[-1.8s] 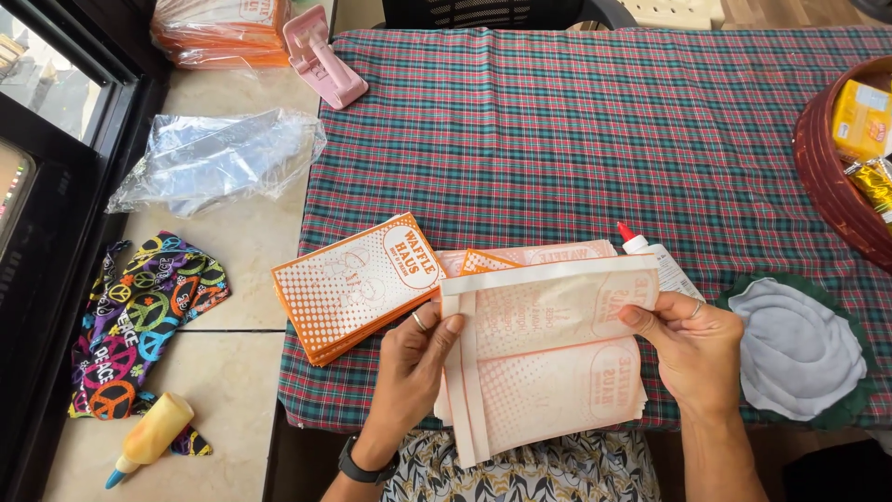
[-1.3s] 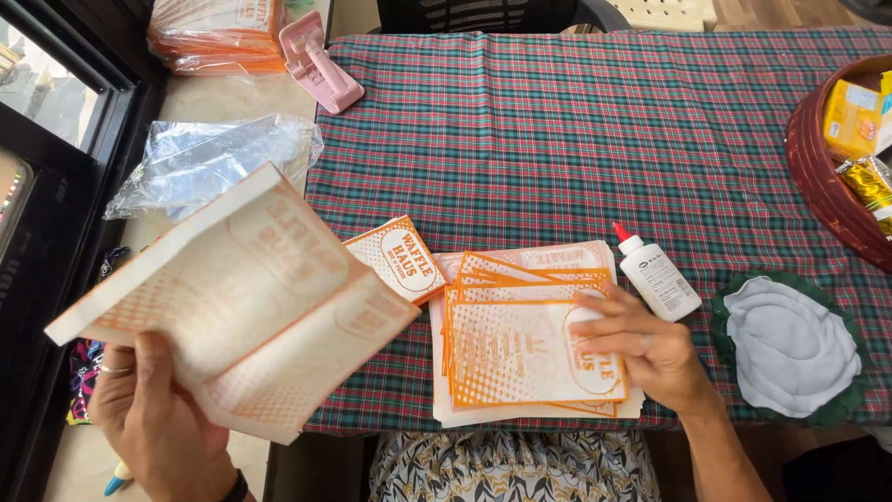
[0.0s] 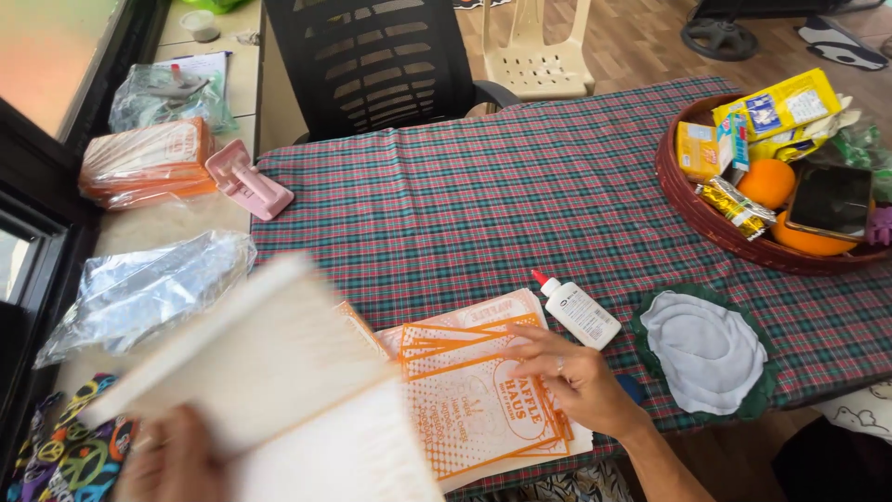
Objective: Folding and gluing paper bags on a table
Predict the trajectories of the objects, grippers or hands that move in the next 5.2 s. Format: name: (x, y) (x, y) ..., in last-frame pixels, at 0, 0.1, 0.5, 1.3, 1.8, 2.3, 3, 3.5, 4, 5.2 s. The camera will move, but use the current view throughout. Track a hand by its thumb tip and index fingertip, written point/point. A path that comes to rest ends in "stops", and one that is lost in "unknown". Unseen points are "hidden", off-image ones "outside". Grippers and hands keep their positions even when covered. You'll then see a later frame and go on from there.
bunch of orange and white paper bags: (279, 411) (383, 392) (487, 388) (468, 411) (473, 410) (473, 410) hidden hidden hidden hidden
bunch of orange and white paper bags: (296, 382) (296, 382) (296, 382) (296, 382) (296, 382) (293, 379) (502, 420) (493, 421) (484, 415) (401, 440)
left hand: (193, 439)/(177, 441) (273, 381)/(274, 416) (400, 382)/(434, 370) (464, 418)/(436, 359) (341, 424)/(300, 377) (207, 455)/(212, 439) (428, 474)/(419, 403) (397, 411)/(406, 404) (371, 412)/(382, 403) (281, 425)/(281, 428)
right hand: (538, 371)/(509, 370) (551, 367)/(517, 336) (560, 362)/(553, 356) (478, 429)/(468, 359) (496, 432)/(486, 347) (516, 391)/(495, 330) (538, 344)/(534, 332) (574, 341)/(537, 326) (555, 357)/(558, 323) (564, 366)/(561, 350)

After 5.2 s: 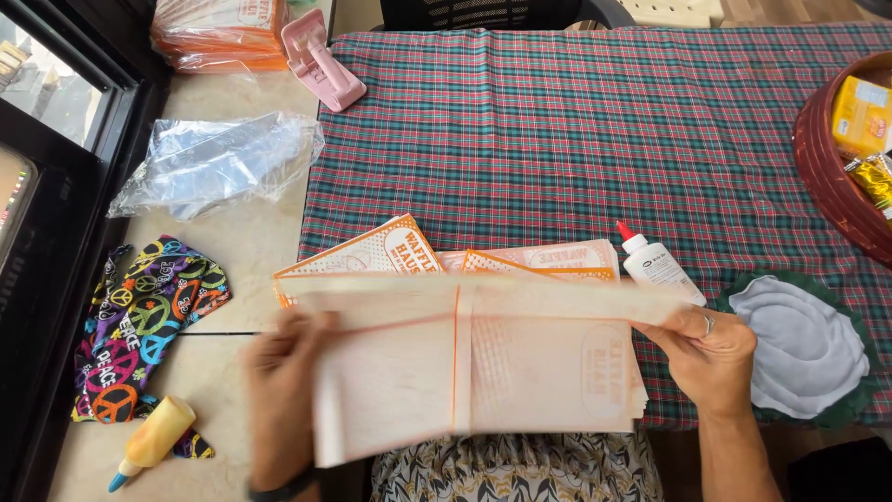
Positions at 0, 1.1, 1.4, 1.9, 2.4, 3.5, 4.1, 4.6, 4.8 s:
bunch of orange and white paper bags: (446, 363) (454, 361) (293, 320) (528, 364) (288, 337) (536, 363) (280, 351) (538, 342) (530, 356)
left hand: (330, 322)/(330, 324) (350, 323)/(350, 328) (224, 328)/(212, 340) (439, 335)/(446, 316) (215, 325)/(207, 348) (418, 350)/(416, 295) (213, 340)/(190, 316) (441, 326)/(489, 323) (471, 322)/(493, 302)
right hand: (633, 328)/(635, 311) (633, 323)/(642, 312) (630, 333)/(602, 333) (620, 337)/(637, 302) (641, 332)/(623, 327) (633, 334)/(630, 313) (622, 338)/(594, 328) (644, 330)/(624, 312) (614, 344)/(611, 323)

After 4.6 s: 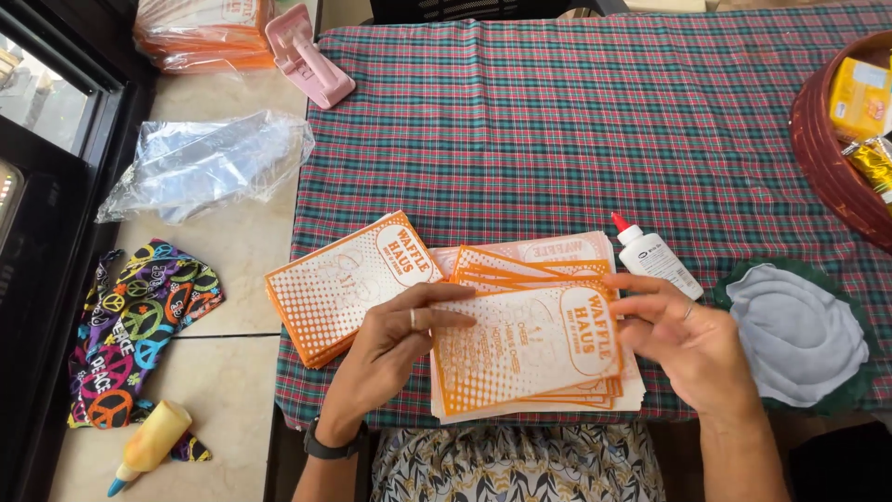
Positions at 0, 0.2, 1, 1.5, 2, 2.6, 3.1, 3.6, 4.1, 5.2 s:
bunch of orange and white paper bags: (350, 283) (350, 283) (350, 283) (345, 290) (500, 410) (540, 398) (536, 387) (492, 379) (355, 353) (430, 367)
left hand: (427, 332)/(475, 327) (457, 327)/(479, 305) (492, 349)/(475, 289) (302, 360)/(304, 330) (364, 437)/(392, 392) (437, 384)/(458, 368) (449, 368)/(453, 379) (386, 352)/(394, 356) (273, 346)/(280, 355) (332, 349)/(332, 362)
right hand: (634, 330)/(614, 311) (604, 343)/(601, 323) (516, 380)/(522, 304) (532, 390)/(523, 301) (582, 349)/(590, 307) (636, 321)/(596, 301) (603, 343)/(617, 314) (631, 320)/(642, 299) (609, 324)/(590, 344) (642, 333)/(653, 318)

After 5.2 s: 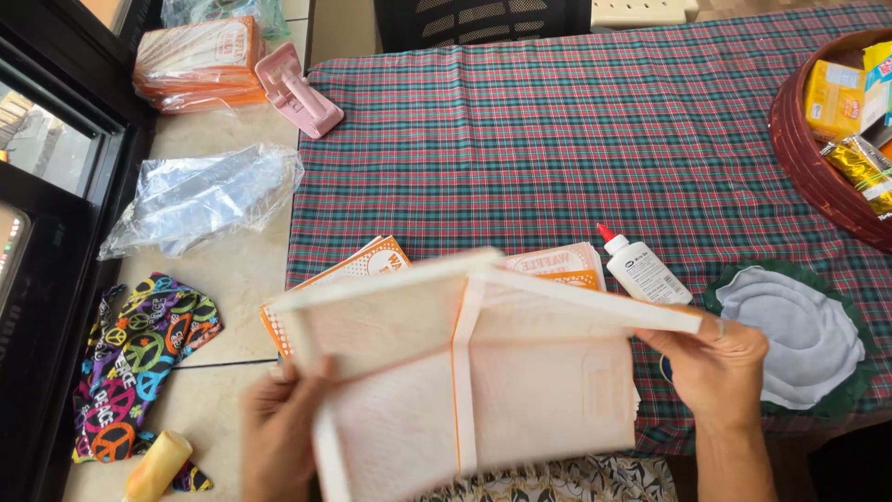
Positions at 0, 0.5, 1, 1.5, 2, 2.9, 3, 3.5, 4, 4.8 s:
bunch of orange and white paper bags: (425, 376) (344, 355) (341, 361) (381, 364) (458, 368) (341, 380) (444, 381) (466, 366) (422, 377) (268, 338)
left hand: (330, 363)/(330, 376) (256, 363)/(268, 352) (252, 360)/(268, 343) (289, 359)/(295, 354) (390, 358)/(399, 357) (254, 374)/(251, 373) (348, 367)/(350, 375) (370, 356)/(373, 371) (330, 374)/(323, 379) (198, 358)/(211, 355)
right hand: (634, 334)/(643, 318) (600, 336)/(576, 341) (503, 401)/(482, 332) (487, 355)/(481, 315) (552, 347)/(551, 313) (593, 326)/(566, 332) (595, 336)/(572, 311) (608, 327)/(614, 296) (594, 341)/(574, 311) (610, 328)/(594, 327)

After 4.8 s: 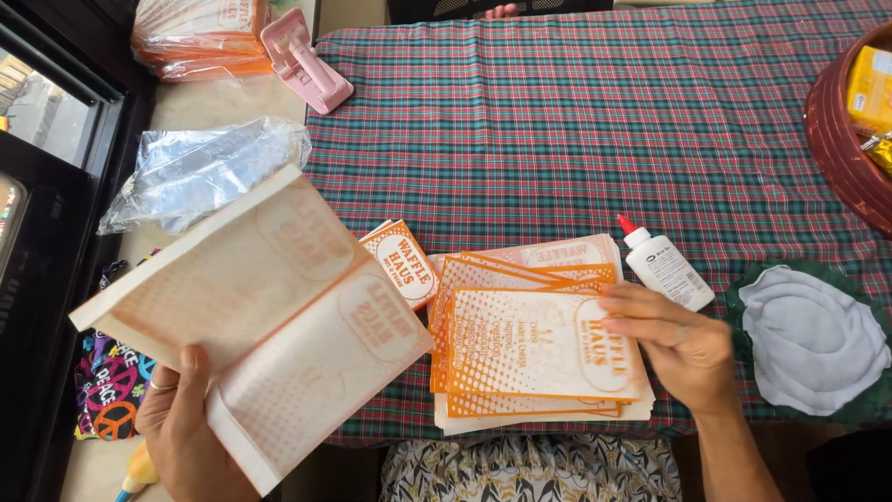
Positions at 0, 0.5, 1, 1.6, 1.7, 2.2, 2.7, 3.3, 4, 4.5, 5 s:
bunch of orange and white paper bags: (272, 328) (461, 372) (483, 380) (466, 370) (532, 373) (526, 347) (519, 335) (519, 335) hidden hidden hidden
bunch of orange and white paper bags: (400, 262) (400, 262) (400, 262) (400, 262) (400, 262) (400, 262) (337, 292) (538, 381) (543, 389) (532, 362) (503, 367)
left hand: (200, 345)/(213, 341) (373, 347)/(382, 352) (385, 348)/(393, 353) (363, 338)/(353, 360) (427, 337)/(431, 351) (343, 344)/(333, 296) (288, 327)/(293, 311) (441, 418)/(466, 369) (468, 403)/(490, 387) (445, 342)/(446, 362) (379, 339)/(387, 346)
right hand: (625, 327)/(609, 325) (605, 345)/(595, 288) (605, 325)/(616, 296) (648, 341)/(613, 284) (645, 352)/(619, 284) (608, 338)/(579, 327) (518, 398)/(493, 333) (607, 350)/(616, 317) (593, 340)/(586, 307) (609, 331)/(619, 297) (631, 326)/(646, 288)

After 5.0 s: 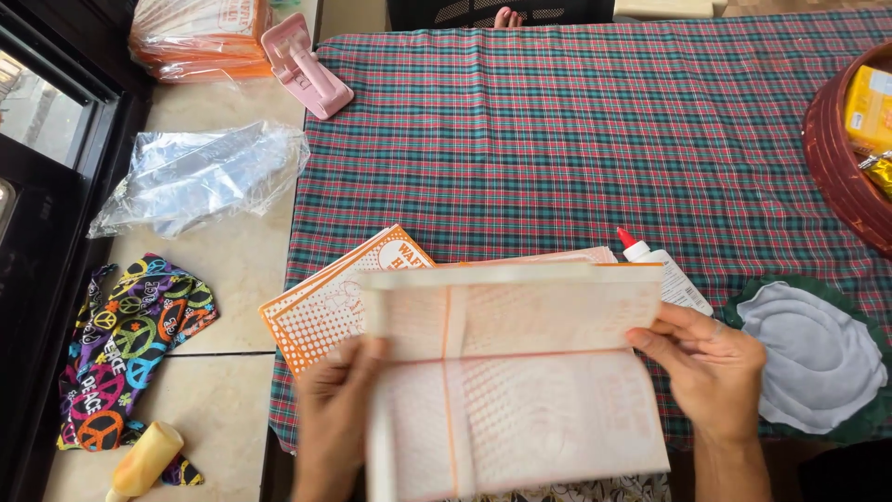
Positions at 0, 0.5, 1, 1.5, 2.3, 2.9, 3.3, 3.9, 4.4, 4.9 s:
bunch of orange and white paper bags: (502, 379) (392, 381) (514, 389) (266, 365) (464, 387) (505, 393) (517, 391) (438, 381) (489, 389) (375, 360)
left hand: (376, 349)/(385, 356) (291, 364)/(289, 389) (403, 362)/(407, 343) (184, 372)/(176, 371) (342, 351)/(347, 347) (394, 360)/(401, 355) (395, 355)/(402, 349) (327, 359)/(327, 363) (369, 350)/(373, 346) (276, 347)/(268, 359)
right hand: (631, 340)/(647, 302) (625, 358)/(602, 349) (625, 356)/(640, 312) (604, 362)/(583, 355) (640, 349)/(657, 318) (639, 380)/(640, 320) (631, 356)/(643, 312) (624, 362)/(610, 327) (640, 354)/(655, 312) (623, 360)/(592, 334)

